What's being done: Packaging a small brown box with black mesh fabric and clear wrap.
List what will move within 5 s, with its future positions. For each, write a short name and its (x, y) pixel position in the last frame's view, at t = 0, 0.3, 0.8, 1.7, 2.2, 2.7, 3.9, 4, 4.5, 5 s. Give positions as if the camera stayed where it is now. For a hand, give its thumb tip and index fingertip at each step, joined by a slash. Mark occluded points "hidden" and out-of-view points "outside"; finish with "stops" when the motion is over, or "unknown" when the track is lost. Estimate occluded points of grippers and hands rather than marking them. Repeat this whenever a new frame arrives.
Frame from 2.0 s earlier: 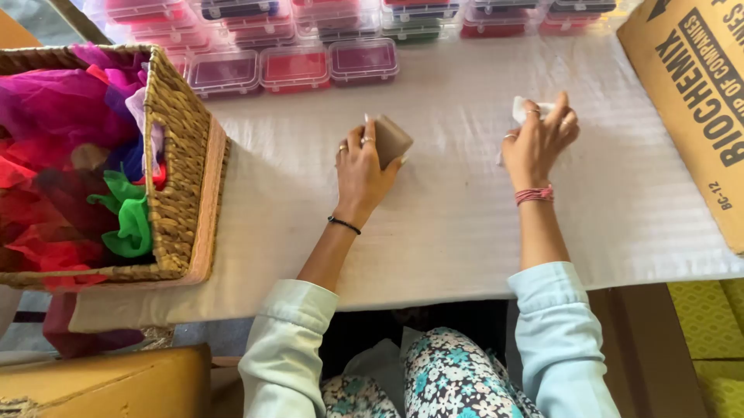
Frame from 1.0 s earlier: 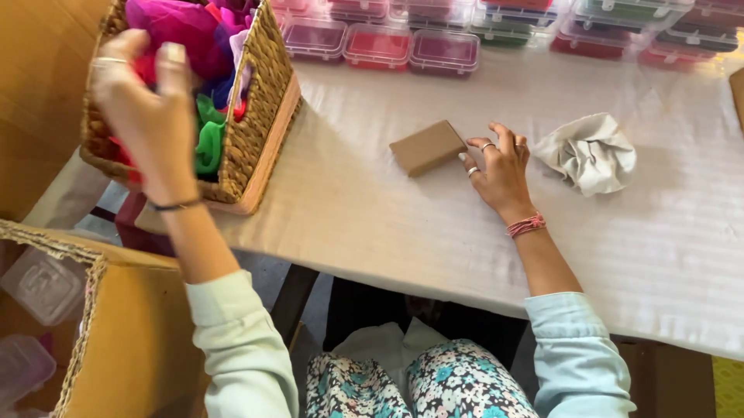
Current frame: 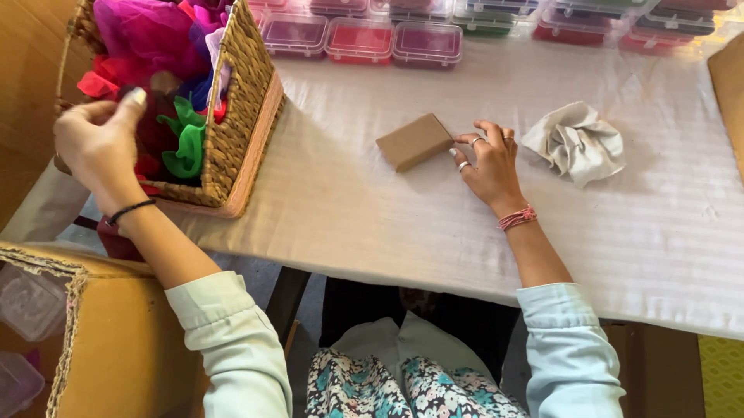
black mesh fabric: (145, 116) (75, 44) (529, 96) (452, 129) (467, 143) (448, 129) (482, 130) (483, 130) (476, 130) (474, 134)
green mesh fabric: (184, 139) (156, 85) (488, 88) (500, 146) (509, 151) (521, 144) (222, 49) (212, 58) (234, 63) (215, 70)
left hand: (137, 98)/(112, 110) (44, 46)/(27, 57) (477, 139)/(477, 129) (430, 122)/(423, 99) (449, 137)/(453, 124) (424, 115)/(432, 116) (178, 70)/(148, 47) (154, 76)/(146, 55) (197, 117)/(188, 141) (177, 136)/(181, 109)
right hand: (455, 155)/(457, 142) (458, 155)/(461, 141) (458, 165)/(480, 122) (512, 137)/(503, 132) (521, 129)/(518, 134) (548, 132)/(547, 131) (512, 144)/(512, 130) (510, 144)/(509, 132) (506, 143)/(501, 134) (506, 144)/(501, 137)

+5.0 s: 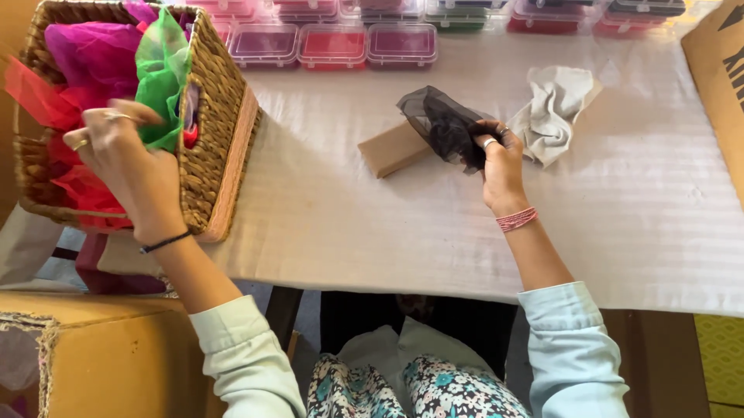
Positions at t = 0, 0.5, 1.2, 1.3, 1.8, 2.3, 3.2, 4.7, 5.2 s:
black mesh fabric: (448, 127) (445, 128) (443, 125) (446, 123) (467, 164) (432, 151) (434, 127) (435, 168) (413, 171)
green mesh fabric: (162, 81) (166, 102) (159, 120) (172, 130) stops
left hand: (133, 154)/(134, 124) (154, 130)/(163, 166) (133, 118)/(159, 152) (129, 107)/(137, 132) (437, 169)/(439, 96) (395, 115)/(396, 103) (341, 91)/(354, 86) (403, 116)/(406, 117) (387, 113)/(387, 122)
right hand: (480, 135)/(474, 127) (480, 135)/(474, 128) (478, 133)/(473, 125) (480, 131)/(475, 123) (491, 137)/(470, 141) (503, 119)/(501, 129) (525, 115)/(519, 115) (508, 117)/(487, 125) (509, 122)/(505, 124)

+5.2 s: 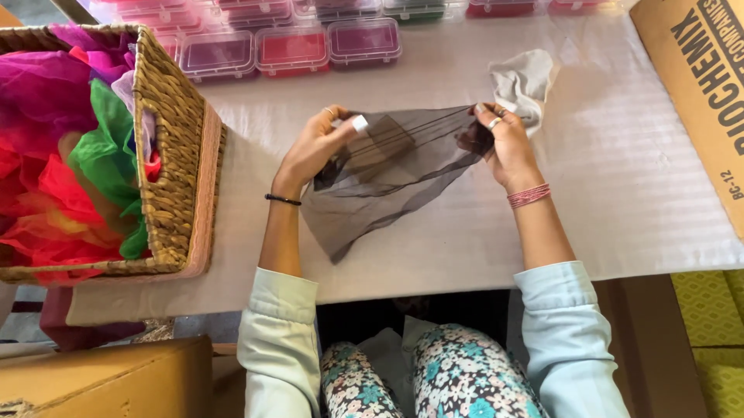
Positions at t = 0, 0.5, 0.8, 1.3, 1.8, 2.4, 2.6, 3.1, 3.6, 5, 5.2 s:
black mesh fabric: (386, 170) (394, 161) (394, 153) (384, 167) (406, 193) (419, 162) (416, 153) (409, 158) (399, 162) (401, 162) (406, 162)
left hand: (352, 112)/(353, 121) (326, 105)/(336, 113) (312, 101)/(342, 118) (318, 101)/(330, 106) (391, 136)/(379, 128) (310, 96)/(309, 94) (307, 97)/(310, 99) (307, 102)/(291, 91) (342, 132)/(327, 109) (322, 116)/(332, 115) (330, 113)/(339, 100)
right hand: (477, 110)/(473, 112) (480, 117)/(483, 97) (501, 101)/(512, 88) (496, 105)/(494, 95) (411, 172)/(402, 155) (492, 99)/(499, 91) (496, 106)/(508, 102) (452, 130)/(468, 97) (419, 153)/(424, 133) (404, 165)/(410, 146) (400, 168)/(404, 122)

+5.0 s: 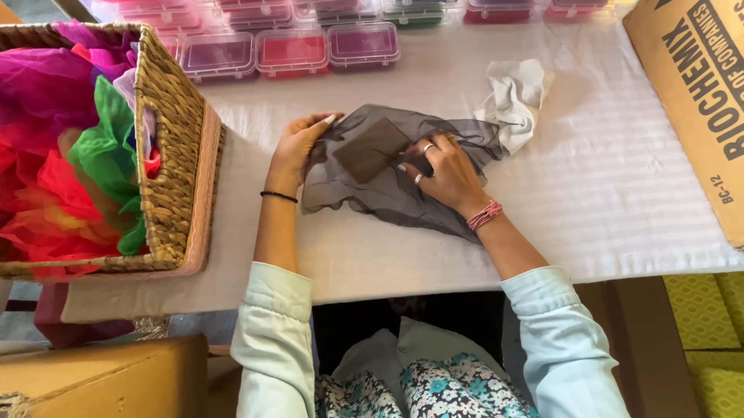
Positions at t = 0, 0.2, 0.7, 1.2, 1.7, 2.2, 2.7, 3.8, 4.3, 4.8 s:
small brown box: (372, 150) (372, 150) (374, 144) (314, 124) (296, 129) (297, 125) (250, 101) (402, 149) stops
black mesh fabric: (401, 166) (406, 166) (438, 164) (412, 165) (408, 165) stops
left hand: (324, 119)/(333, 118) (332, 117)/(341, 105) (383, 176)/(369, 117) (328, 157)/(295, 97) (319, 149)/(279, 113) (312, 133)/(279, 111) (277, 112)/(224, 99) (400, 177)/(396, 124) (391, 178)/(381, 121) (395, 172)/(379, 121)
right hand: (404, 169)/(411, 150) (400, 172)/(405, 126) (414, 162)/(425, 110) (407, 164)/(422, 118) (389, 166)/(405, 119) (388, 162)/(407, 117) (387, 162)/(405, 115) (420, 145)/(414, 125) stops

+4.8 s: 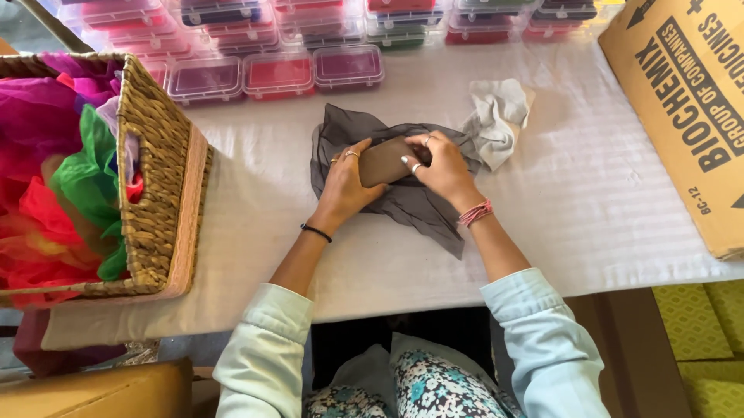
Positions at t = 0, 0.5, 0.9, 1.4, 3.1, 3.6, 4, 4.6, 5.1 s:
small brown box: (387, 161) (380, 168) (387, 168) (390, 168) (391, 158) (390, 160) (390, 162) (398, 154) (400, 152)
black mesh fabric: (399, 174) (399, 174) (393, 176) (385, 170) (396, 167) (395, 167) (395, 167) (402, 170) (383, 168)
left hand: (384, 186)/(367, 137) (335, 150)/(322, 131) (336, 172)/(306, 177) (300, 143)/(294, 149) unknown
right hand: (406, 161)/(407, 140) (392, 190)/(373, 146) (392, 193)/(389, 147) (398, 195)/(394, 146) (391, 186)/(400, 138) (390, 187)/(397, 139) (394, 194)/(403, 141) (401, 181)/(417, 139) (406, 178)/(420, 134)

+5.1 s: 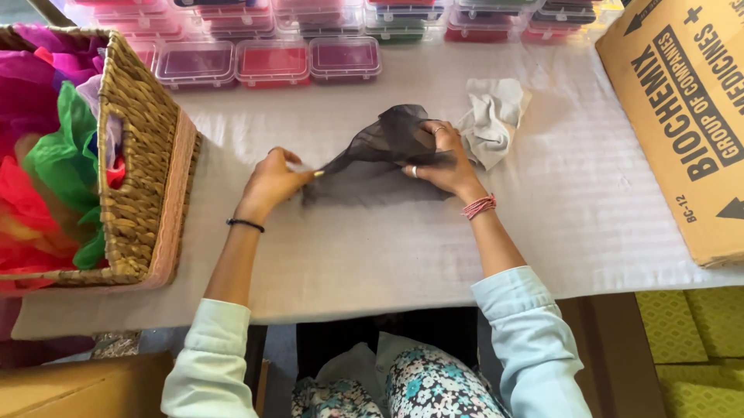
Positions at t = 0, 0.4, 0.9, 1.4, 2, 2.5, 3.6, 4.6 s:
small brown box: (401, 144) (405, 147) (391, 158) (406, 147) (420, 137) (394, 139) (392, 133) (385, 132)
black mesh fabric: (384, 159) (387, 163) (372, 170) (372, 158) (400, 158) (397, 155) (392, 157) (388, 150)
left hand: (316, 176)/(295, 162) (383, 176)/(385, 133) (306, 112)/(303, 104) (292, 100)/(282, 87) (397, 179)/(361, 123) (400, 188)/(357, 98) (368, 153)/(359, 106) (378, 203)/(367, 173)
right hand: (406, 170)/(422, 127) (408, 177)/(422, 129) (403, 187)/(402, 134) (414, 175)/(426, 128) (427, 158)/(450, 121) (407, 161)/(397, 113) (414, 156)/(415, 118) (413, 159)/(431, 120)

